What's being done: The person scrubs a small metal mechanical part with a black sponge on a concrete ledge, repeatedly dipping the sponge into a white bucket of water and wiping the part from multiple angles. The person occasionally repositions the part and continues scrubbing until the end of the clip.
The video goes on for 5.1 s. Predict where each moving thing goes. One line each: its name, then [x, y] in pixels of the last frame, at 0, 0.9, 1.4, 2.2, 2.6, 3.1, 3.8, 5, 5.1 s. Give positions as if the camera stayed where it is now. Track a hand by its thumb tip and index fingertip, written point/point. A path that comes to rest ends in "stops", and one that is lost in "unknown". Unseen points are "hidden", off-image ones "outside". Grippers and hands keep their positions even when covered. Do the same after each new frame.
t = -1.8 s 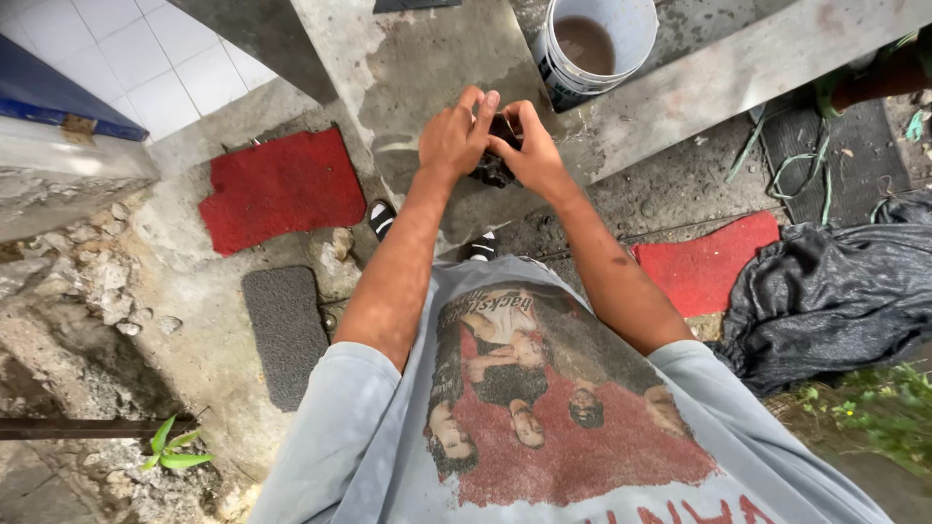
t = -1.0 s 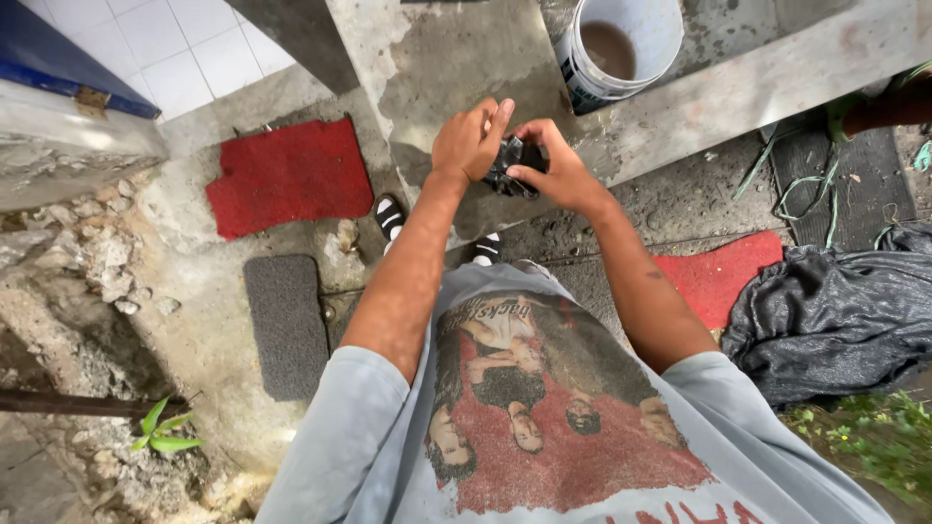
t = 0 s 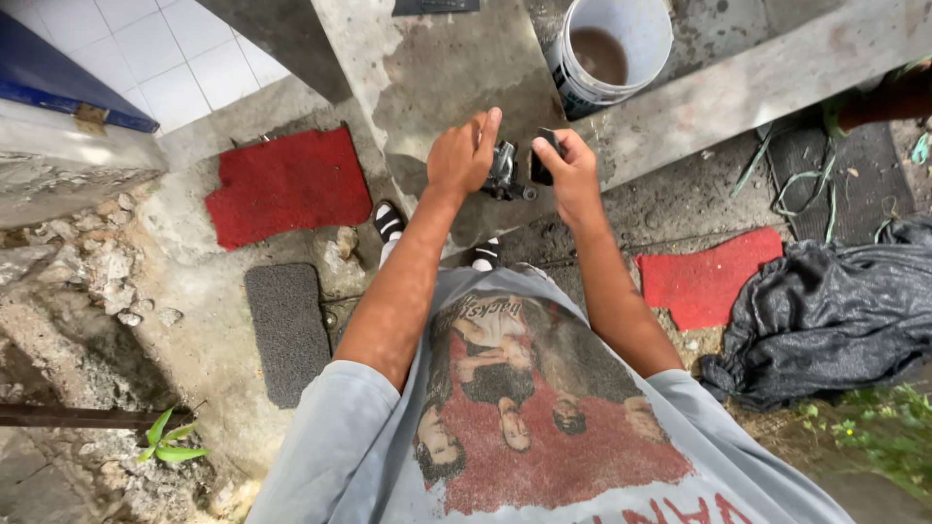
small metal mechanical part: [498, 172] [507, 168] [504, 166] [507, 160] [512, 160] [513, 158] [509, 157] [498, 146] [493, 150]
black scrubbing sponge: [545, 157] [528, 147] [525, 141] [526, 132] [527, 119] [524, 129] [519, 122] [628, 230] [625, 239]
left hand: [494, 114]/[492, 134] [493, 100]/[484, 137] [487, 102]/[486, 139] [487, 96]/[482, 133] [489, 95]/[483, 134] [489, 91]/[485, 131] [483, 95]/[481, 132] [513, 103]/[489, 121] [504, 93]/[482, 108]
right hand: [536, 145]/[541, 145] [509, 154]/[526, 154] [512, 143]/[537, 150] [508, 136]/[538, 131] [511, 131]/[540, 124] [506, 134]/[533, 126] [502, 128]/[531, 129] [626, 207]/[634, 224] [623, 215]/[632, 233]

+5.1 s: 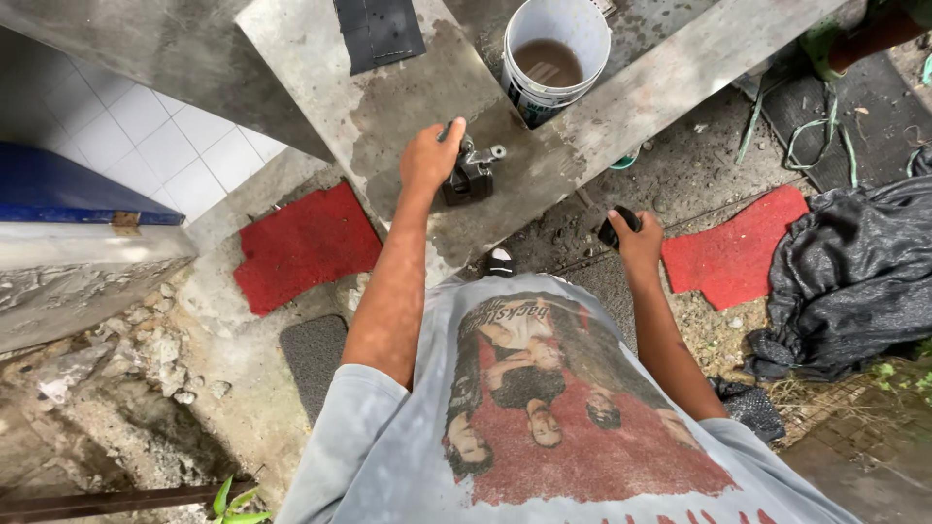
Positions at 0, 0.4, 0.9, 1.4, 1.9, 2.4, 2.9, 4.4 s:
small metal mechanical part: [467, 170] [459, 179] [445, 177] [441, 177] [452, 171] [446, 171] [431, 165] [436, 161]
black scrubbing sponge: [617, 226] [593, 222] [571, 214] [590, 218] [574, 210] [556, 220] [571, 222] [497, 76]
left hand: [463, 116]/[449, 135] [428, 142]/[421, 166] [441, 168]/[402, 172] [381, 199]/[377, 197] [461, 186]/[463, 196] [446, 181]/[433, 193] [427, 173]/[412, 185] [448, 151]/[424, 183]
right hand: [609, 203]/[623, 219] [581, 205]/[598, 215] [558, 204]/[576, 207] [579, 206]/[593, 213] [564, 199]/[580, 204] [547, 209]/[562, 215] [573, 218]/[576, 214] [488, 64]/[488, 72]

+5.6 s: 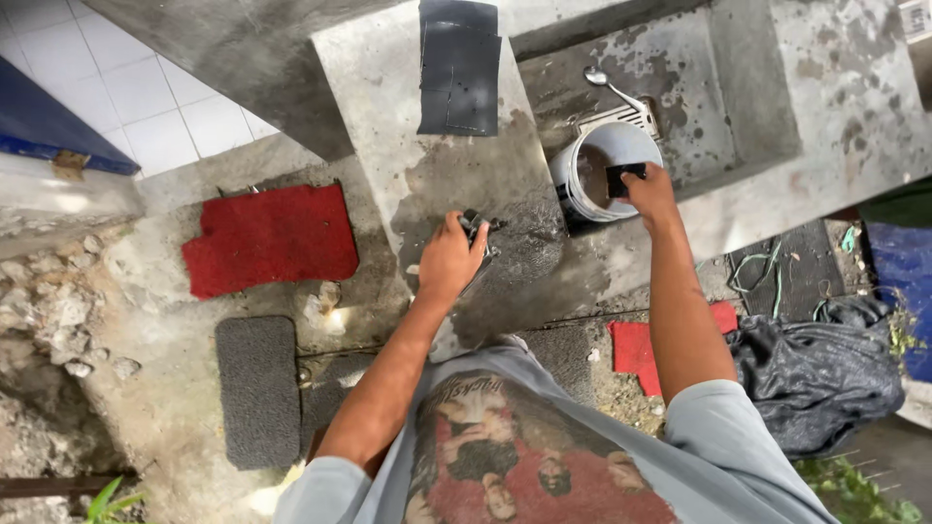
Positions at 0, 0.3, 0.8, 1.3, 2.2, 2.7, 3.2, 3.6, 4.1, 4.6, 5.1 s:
small metal mechanical part: [470, 240] [464, 247] [467, 246] [476, 243] [479, 241] [501, 256] [474, 245] [464, 246] [460, 243] [460, 250] [465, 254]
black scrubbing sponge: [625, 179] [600, 171] [601, 170] [514, 207] [586, 196] [611, 180] [586, 195] [576, 190] [523, 212] [615, 185] [591, 193]
left hand: [486, 227]/[458, 216] [471, 234]/[443, 225] [482, 233]/[458, 224] [490, 223]/[466, 215] [499, 251]/[462, 216] [518, 277]/[487, 255] [482, 228]/[462, 215] [501, 246]/[499, 212] [516, 242]/[504, 224] [517, 247]/[508, 239] [520, 242]/[508, 242]
right hand: [619, 165]/[619, 161] [586, 157]/[586, 154] [600, 160]/[605, 146] [514, 204]/[505, 199] [595, 187]/[586, 180] [604, 167]/[605, 165] [568, 184]/[561, 187] [576, 184]/[569, 181] [530, 219]/[517, 205] [609, 177]/[605, 167] [562, 190]/[554, 190]

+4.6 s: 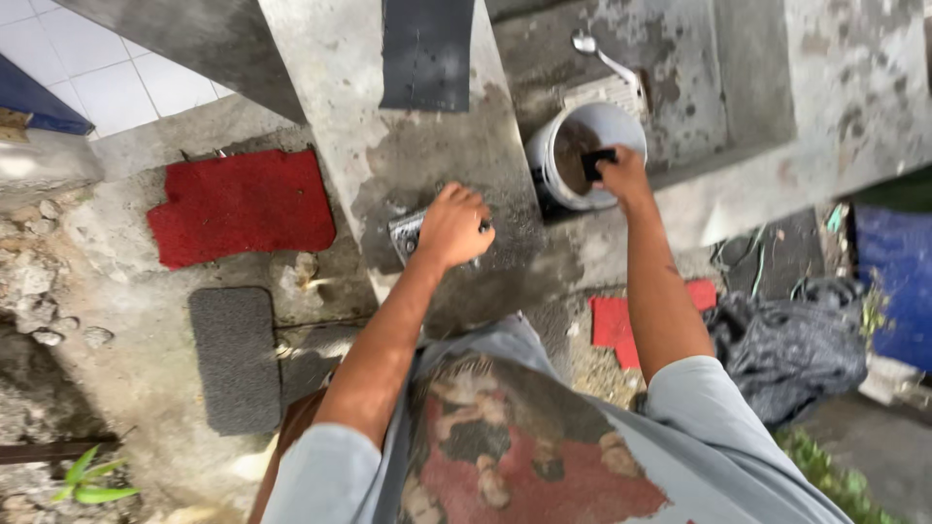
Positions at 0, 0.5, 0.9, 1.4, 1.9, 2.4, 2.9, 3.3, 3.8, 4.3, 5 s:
small metal mechanical part: [430, 233] [435, 238] [439, 233] [441, 231] [441, 234] [455, 228] [447, 224] [446, 227] [458, 228] [437, 235] [444, 231]
black scrubbing sponge: [599, 164] [574, 172] [590, 147] [481, 217] [448, 218] [468, 203] [591, 144] [568, 170] [532, 179] [440, 223] [596, 146]
left hand: [490, 230]/[481, 222] [493, 226]/[481, 226] [506, 222]/[482, 220] [470, 239]/[462, 201] [450, 242]/[427, 194] [455, 195]/[436, 195] [451, 199]/[435, 210] [451, 200]/[435, 213] [446, 190]/[441, 201] [430, 182]/[432, 193] [466, 225]/[434, 197]
right hand: [592, 155]/[589, 144] [543, 168]/[534, 166] [589, 146]/[583, 137] [485, 225]/[472, 206] [451, 234]/[439, 210] [470, 210]/[459, 200] [585, 134]/[582, 128] [547, 160]/[540, 153] [537, 176]/[526, 164] [452, 228]/[436, 215] [592, 135]/[593, 131]

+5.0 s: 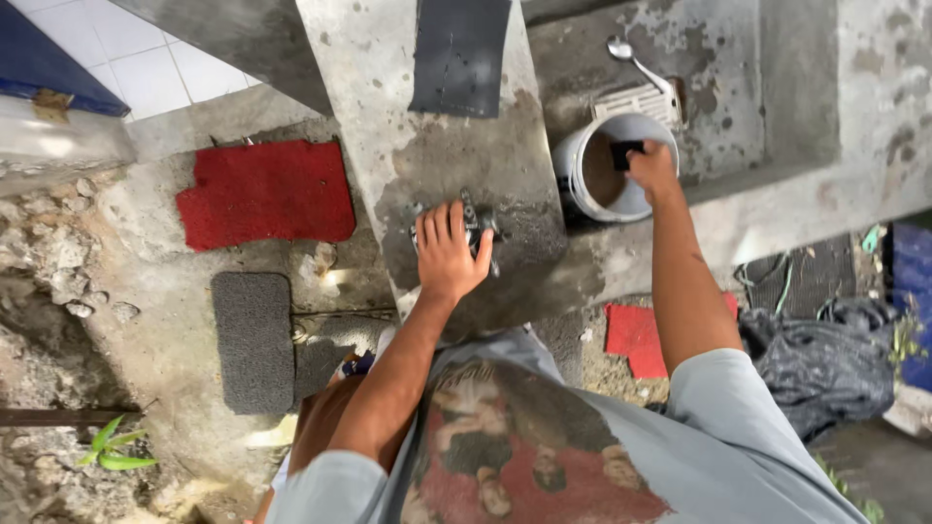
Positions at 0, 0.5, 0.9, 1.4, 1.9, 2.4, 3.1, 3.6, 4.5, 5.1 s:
black scrubbing sponge: [626, 154] [603, 161] [536, 202] [542, 207] [607, 161] [616, 171] [488, 238] [485, 240] [495, 236] [495, 236]
left hand: [488, 230]/[457, 201] [489, 230]/[459, 201] [486, 200]/[468, 193] [483, 194]/[469, 196] [478, 206]/[465, 213] [481, 204]/[467, 213] [498, 237]/[501, 203] [493, 232]/[487, 208] [479, 233]/[477, 225] [480, 236]/[479, 228]
right hand: [623, 143]/[623, 139] [595, 146]/[589, 141] [551, 189]/[536, 183] [556, 204]/[548, 191] [601, 151]/[601, 140] [612, 155]/[602, 147] [499, 228]/[494, 215] [494, 228]/[489, 216] [490, 301]/[503, 263] [701, 210]/[703, 197]

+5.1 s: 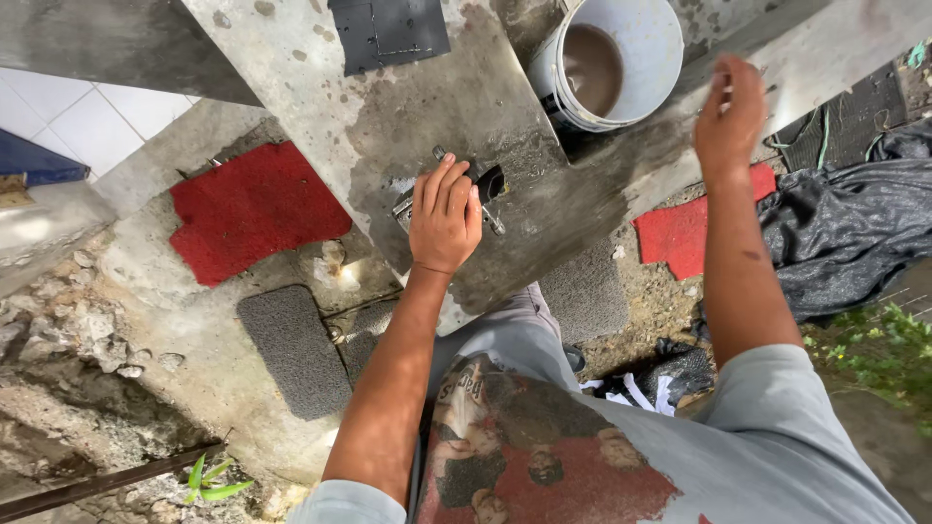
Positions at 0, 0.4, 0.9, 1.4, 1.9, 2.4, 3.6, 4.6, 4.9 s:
left hand: [473, 188]/[469, 179] [473, 191]/[469, 184] [473, 190]/[471, 183] [467, 188]/[464, 180] [466, 190]/[463, 182] [471, 188]/[468, 181] [473, 190]/[470, 183] [470, 187]/[468, 180] [458, 181]/[450, 173]
right hand: [718, 76]/[718, 59] [567, 79]/[568, 82] [581, 76]/[578, 80] [520, 232]/[517, 200] [495, 238]/[485, 200] [539, 194]/[543, 151] [595, 67]/[598, 52] [539, 204]/[532, 166] [570, 174]/[575, 140]

